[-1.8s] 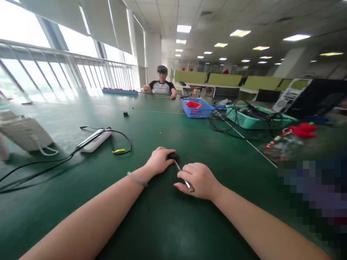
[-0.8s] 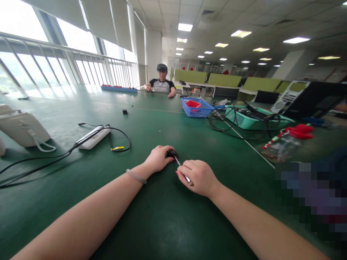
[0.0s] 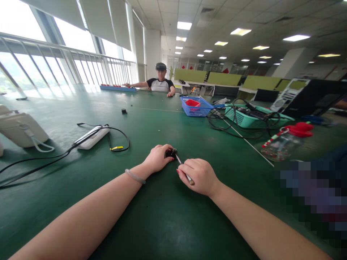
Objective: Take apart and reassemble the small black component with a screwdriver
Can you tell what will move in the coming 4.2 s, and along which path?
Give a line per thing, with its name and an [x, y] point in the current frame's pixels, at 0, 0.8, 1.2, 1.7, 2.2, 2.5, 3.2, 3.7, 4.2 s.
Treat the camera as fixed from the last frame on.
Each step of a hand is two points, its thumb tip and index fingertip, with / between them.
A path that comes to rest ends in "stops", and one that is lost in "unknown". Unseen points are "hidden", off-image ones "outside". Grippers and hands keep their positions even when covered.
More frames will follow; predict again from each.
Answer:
slim screwdriver: [185, 170] [185, 168] [189, 163] [192, 158] [187, 163] [191, 163] [188, 163] [202, 148] [142, 185]
right hand: [180, 171]/[181, 172] [181, 169]/[182, 171] [185, 162]/[185, 165] [189, 154]/[187, 159] [181, 164]/[182, 163] [186, 157]/[187, 165] [181, 163]/[182, 165] [193, 162]/[195, 147] [157, 200]/[141, 199]

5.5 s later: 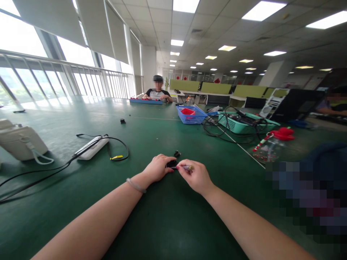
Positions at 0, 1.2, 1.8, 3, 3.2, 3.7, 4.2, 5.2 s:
slim screwdriver: [184, 168] [194, 158] [189, 156] [192, 154] [196, 156] [194, 153] stops
left hand: [173, 170]/[176, 159] [169, 158]/[171, 150] [175, 166]/[178, 156] [174, 167]/[173, 156] [174, 168]/[173, 156] [174, 168]/[174, 154] [174, 168]/[175, 154] [165, 156]/[166, 151]
right hand: [179, 167]/[178, 169] [191, 156]/[190, 158] [189, 161]/[185, 154] [199, 149]/[196, 150] [201, 148]/[200, 153] [201, 148]/[199, 151] [198, 149]/[200, 150] [196, 151]/[196, 150]

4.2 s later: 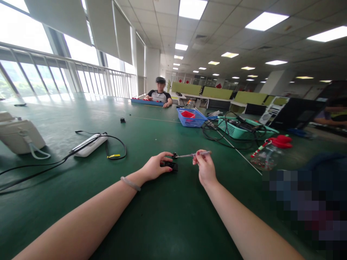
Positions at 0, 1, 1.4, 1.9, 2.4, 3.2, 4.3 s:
slim screwdriver: [194, 155] [193, 154] [185, 157] [183, 160] [183, 163] [186, 161] [187, 161]
black component housing: [172, 167] [170, 168] [170, 168] [170, 168] [166, 165] [169, 165] [116, 167]
left hand: [172, 170]/[173, 156] [163, 157]/[164, 152] [166, 161]/[165, 159] [175, 174]/[173, 166] [172, 169]/[171, 155] [172, 170]/[173, 160] [120, 169]/[118, 164]
right hand: [196, 152]/[198, 153] [194, 154]/[194, 153] [185, 160]/[183, 156] [183, 162]/[180, 159] [181, 163]/[179, 161] [186, 159]/[184, 160] [193, 157]/[190, 157]

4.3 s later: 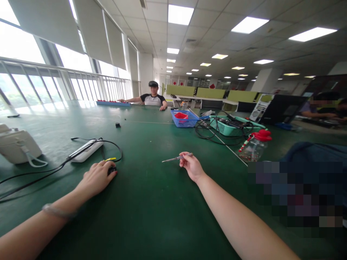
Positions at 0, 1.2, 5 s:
black component housing: [112, 170] [78, 173] [78, 173]
left hand: [116, 170]/[114, 167] [79, 164]/[73, 161] [91, 166]/[85, 166]

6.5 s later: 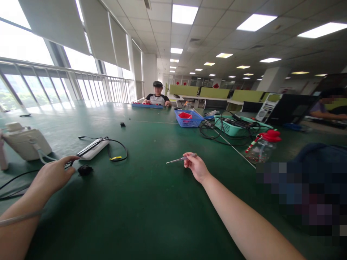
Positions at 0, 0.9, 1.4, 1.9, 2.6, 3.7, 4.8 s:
slim screwdriver: [182, 159] [181, 159] [182, 159] [182, 156] [186, 167] [179, 175] [181, 173]
black component housing: [85, 170] [87, 169] [89, 170] [143, 180] [169, 164] stops
thin black component cover: [68, 165] [82, 167] hidden hidden hidden hidden hidden
left hand: [75, 165]/[77, 157] [88, 170]/[89, 152] [91, 173]/[94, 156] [141, 182]/[148, 170] [171, 168]/[170, 159] stops
right hand: [187, 154]/[185, 156] [187, 155]/[185, 156] [187, 154]/[185, 156] [187, 154]/[185, 155] [183, 168]/[184, 172] [175, 177]/[177, 180] [177, 175]/[178, 178]

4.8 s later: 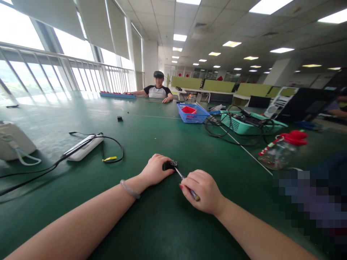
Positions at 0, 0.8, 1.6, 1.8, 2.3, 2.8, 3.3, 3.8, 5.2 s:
slim screwdriver: [187, 184] [196, 168] [193, 166] [196, 166] [199, 171] [194, 176] [188, 177] [188, 178] [194, 177]
black component housing: [170, 166] [172, 171] stops
left hand: [173, 171]/[172, 164] [176, 175]/[175, 166] [176, 178]/[177, 168] [176, 179]/[178, 169] [175, 176]/[178, 167] [174, 176]/[178, 165] [176, 181]/[178, 165] [177, 178]/[178, 166] [169, 165]/[171, 162]
right hand: [182, 187]/[183, 189] [197, 161]/[195, 171] [198, 157]/[194, 165] [200, 156]/[197, 165] [205, 154]/[203, 169] [189, 174]/[189, 181] [186, 180]/[182, 178] [187, 179]/[183, 177] [194, 170]/[194, 176]

